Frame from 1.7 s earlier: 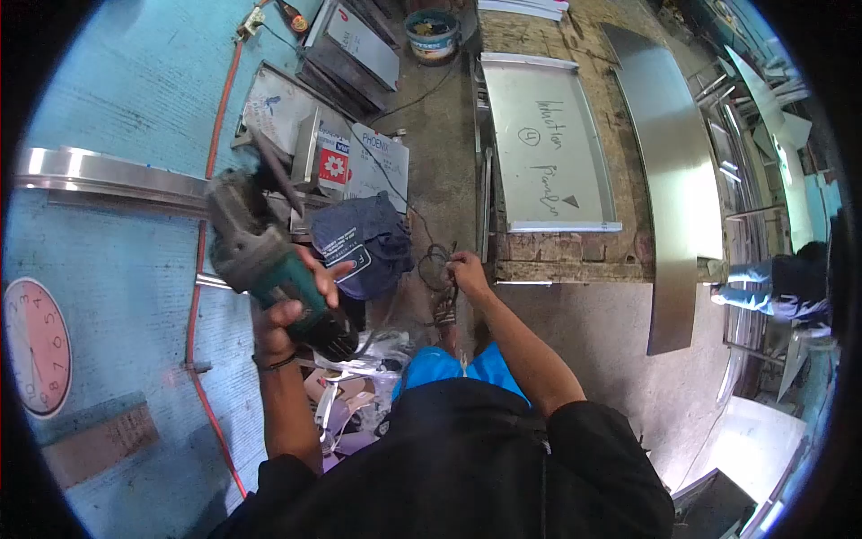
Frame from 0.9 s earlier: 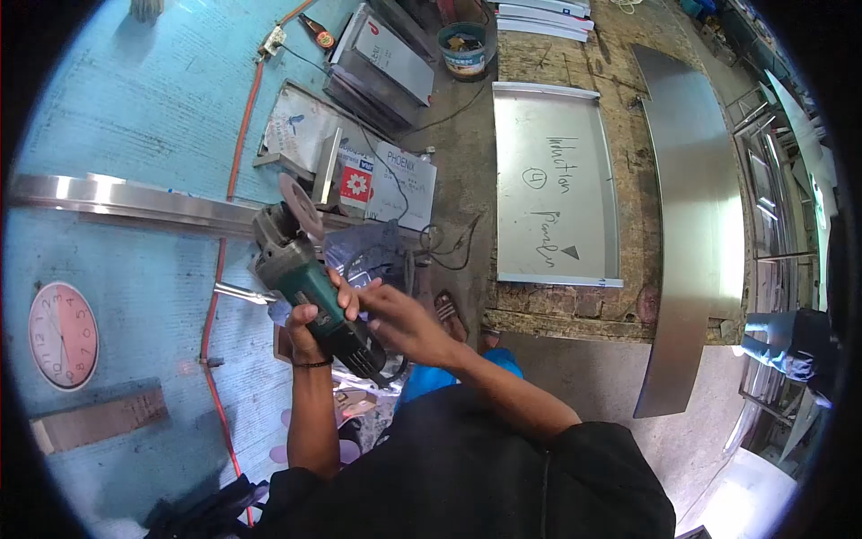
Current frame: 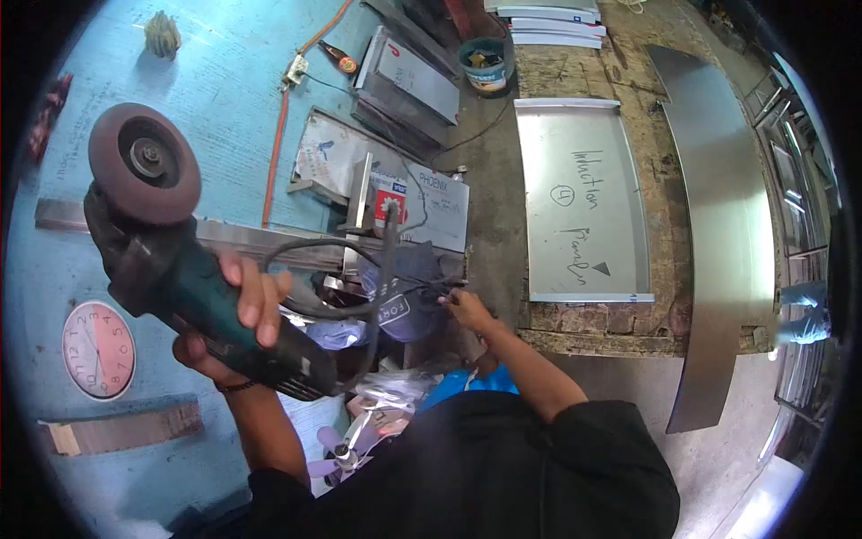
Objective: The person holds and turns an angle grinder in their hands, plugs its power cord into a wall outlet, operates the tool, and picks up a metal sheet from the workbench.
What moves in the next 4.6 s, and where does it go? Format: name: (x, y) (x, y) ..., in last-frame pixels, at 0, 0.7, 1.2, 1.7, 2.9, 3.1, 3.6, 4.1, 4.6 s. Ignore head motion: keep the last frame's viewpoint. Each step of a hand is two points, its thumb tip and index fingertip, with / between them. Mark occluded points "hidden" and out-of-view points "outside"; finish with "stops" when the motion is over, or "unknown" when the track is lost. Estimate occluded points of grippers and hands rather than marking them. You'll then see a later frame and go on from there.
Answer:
green angle grinder: (195, 283) (48, 357) hidden hidden (37, 388) (54, 435) (76, 476) hidden (74, 468)
black power cord: (418, 286) (408, 224) (378, 283) (365, 241) (531, 247) (532, 234) (445, 258) (401, 363) (418, 314)
right hand: (442, 307)/(451, 302) (392, 201)/(400, 178) (412, 294)/(400, 278) (393, 266)/(400, 273) (549, 154)/(550, 173) (550, 134)/(552, 151) (467, 201)/(465, 206) (432, 301)/(414, 277) (421, 267)/(425, 261)

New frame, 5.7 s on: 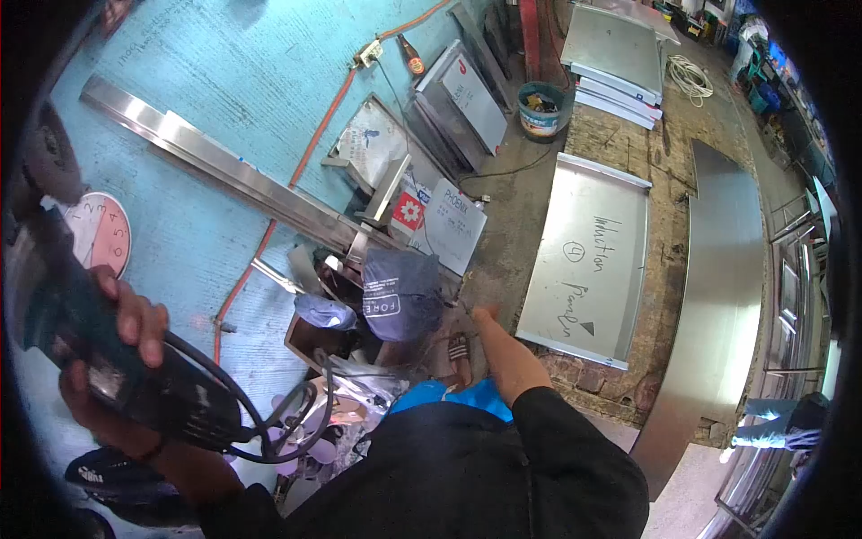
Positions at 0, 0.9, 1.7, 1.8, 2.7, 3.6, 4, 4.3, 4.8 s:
green angle grinder: (94, 337) (310, 290) (443, 179) (452, 178) (528, 280) (601, 518) (571, 480) (536, 387) (549, 312)
black power cord: (451, 307) (458, 307) (412, 316) (412, 316) (412, 316) (412, 316) (412, 316) (412, 316) (413, 254)
left hand: (83, 367)/(107, 281) (329, 339)/(344, 277) (440, 205)/(462, 198) (447, 203)/(470, 193) (431, 380)/(491, 340) outside/(598, 497) (506, 355)/(538, 353) (452, 383)/(518, 363) (442, 175)/(448, 178)
right hand: (476, 302)/(481, 308) (486, 276)/(482, 277) (449, 250)/(457, 240) (462, 243)/(461, 236) (450, 385)/(464, 382) (546, 518)/(577, 500) (530, 451)/(554, 438) (475, 350)/(525, 359) (512, 306)/(504, 319)

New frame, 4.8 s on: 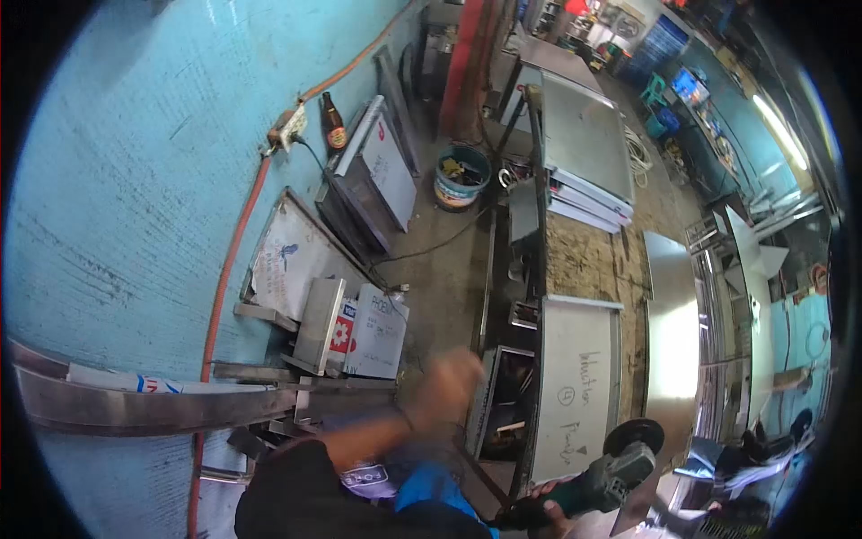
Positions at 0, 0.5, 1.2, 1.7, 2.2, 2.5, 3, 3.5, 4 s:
green angle grinder: (593, 488) (583, 459) (615, 464) (599, 472) (595, 523) outside outside outside outside
black power cord: (437, 466) (391, 395) (401, 386) (404, 422) stops
long narrow steel sheet: (669, 377) (669, 377) (669, 377) (669, 377) (669, 377) (669, 377) (669, 377) (629, 430) (629, 438)
left hand: (467, 384)/(469, 380) (305, 126)/(315, 139) (304, 129)/(308, 131) (394, 242)/(400, 239) outside/(573, 526) outside outside outside outside
right hand: (558, 489)/(551, 499) (541, 456)/(538, 460) (551, 451)/(550, 446) (561, 488)/(568, 480) outside/(578, 524) outside outside (650, 503)/(646, 502) (649, 503)/(643, 505)

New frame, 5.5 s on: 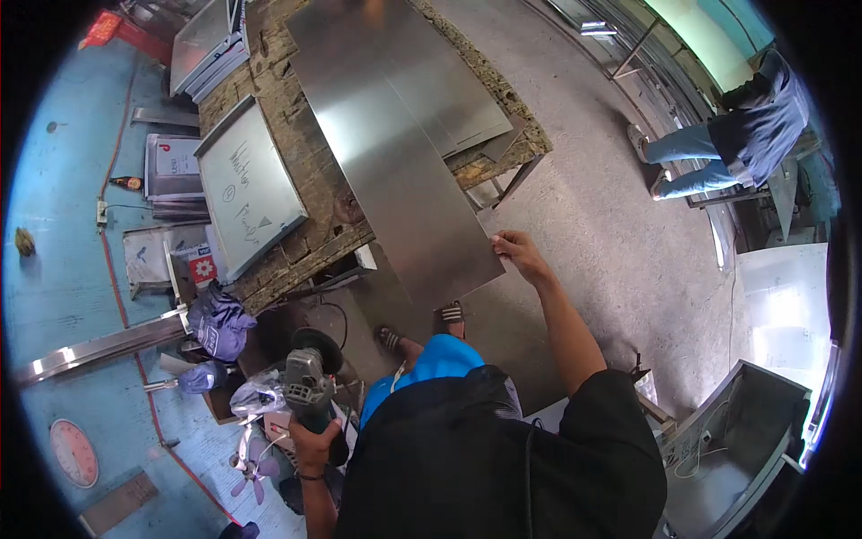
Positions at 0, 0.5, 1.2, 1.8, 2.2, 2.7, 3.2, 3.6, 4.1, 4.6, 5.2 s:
green angle grinder: (310, 391) (314, 387) (352, 358) (349, 332) (289, 378) (286, 403) (273, 402) (241, 388) (209, 393) (214, 397) (207, 403)
long narrow steel sheet: (391, 175) (387, 160) (396, 191) (393, 186) (393, 179) (379, 179) (382, 165) (363, 201) (353, 226) (320, 213) (345, 185)
left hand: (337, 421)/(315, 402) (340, 423)/(315, 403) (369, 394)/(350, 365) (360, 375)/(341, 343) (317, 406)/(296, 389) (311, 423)/(295, 416) (300, 426)/(286, 417) (262, 418)/(252, 401) (226, 420)/(218, 401) (230, 422)/(223, 410) (223, 426)/(216, 413)
right hand: (494, 234)/(488, 242) (478, 234)/(474, 243) (514, 291)/(498, 291) (496, 223)/(497, 230) (456, 213)/(466, 221) (431, 218)/(437, 224) (437, 223)/(430, 222) (410, 255)/(410, 267) (352, 250)/(345, 256) (303, 236)/(305, 235) (294, 217)/(301, 214)

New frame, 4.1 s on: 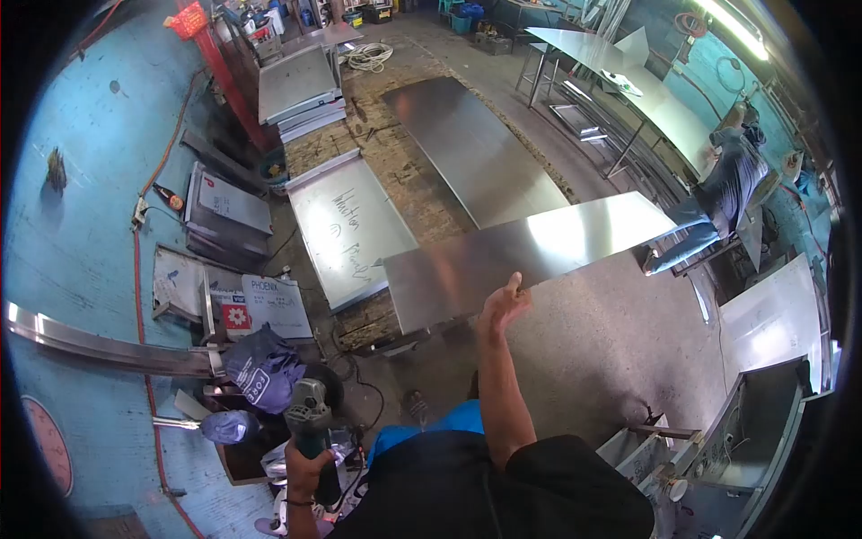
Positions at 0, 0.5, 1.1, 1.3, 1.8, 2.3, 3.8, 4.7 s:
green angle grinder: (310, 420) (296, 433) (299, 435) (306, 431) (318, 420) (324, 416) (479, 381) (487, 353)
long narrow steel sheet: (525, 253) (482, 248) (469, 241) (472, 244) (477, 245) (479, 245) (544, 260) (569, 229)
left hand: (334, 452)/(318, 432) (318, 463)/(304, 450) (323, 461)/(309, 448) (330, 459)/(315, 448) (336, 448)/(325, 437) (348, 442)/(335, 431) (511, 405)/(484, 398) (512, 383)/(495, 378)
right hand: (516, 274)/(504, 281) (465, 264)/(457, 267) (421, 259)/(420, 261) (418, 272)/(417, 278) (412, 270)/(407, 292) (579, 250)/(584, 258) (631, 290)/(624, 293) (630, 314)/(627, 318)

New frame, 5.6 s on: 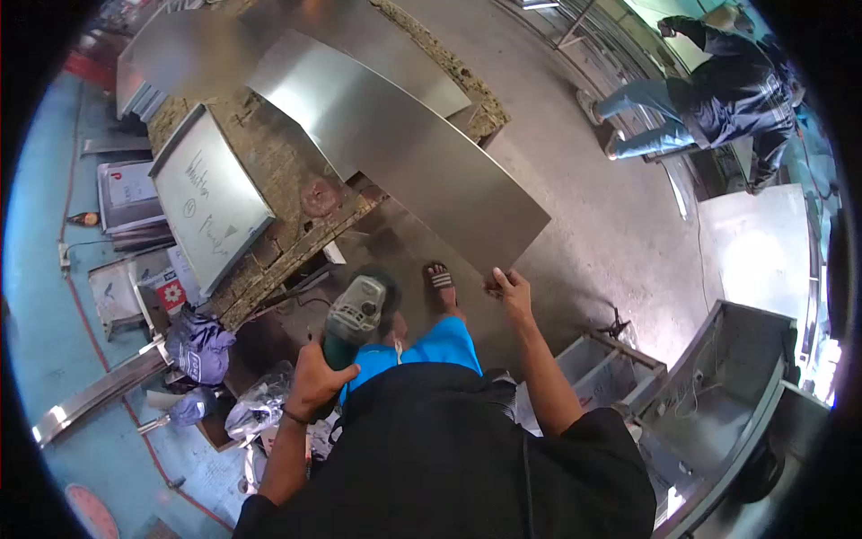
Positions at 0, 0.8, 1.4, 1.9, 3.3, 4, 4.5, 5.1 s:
green angle grinder: (350, 323) (454, 317) (448, 307) (442, 301) (444, 298) (466, 317) (423, 318) (405, 330)
long narrow steel sheet: (404, 148) (429, 167) (430, 171) (428, 164) (427, 164) (424, 161) stops
left hand: (359, 368)/(340, 337) (456, 351)/(433, 326) (454, 341)/(427, 315) (446, 336)/(419, 312) (449, 332)/(422, 303) (462, 349)/(439, 315) (431, 356)/(405, 326) (417, 365)/(394, 341)
right hand: (498, 267)/(493, 271) (533, 228)/(522, 236) (534, 226)/(523, 237) (533, 224)/(523, 235) (533, 225)/(523, 236) (533, 223)/(523, 232) (532, 225)/(522, 232) (488, 276)/(487, 279)

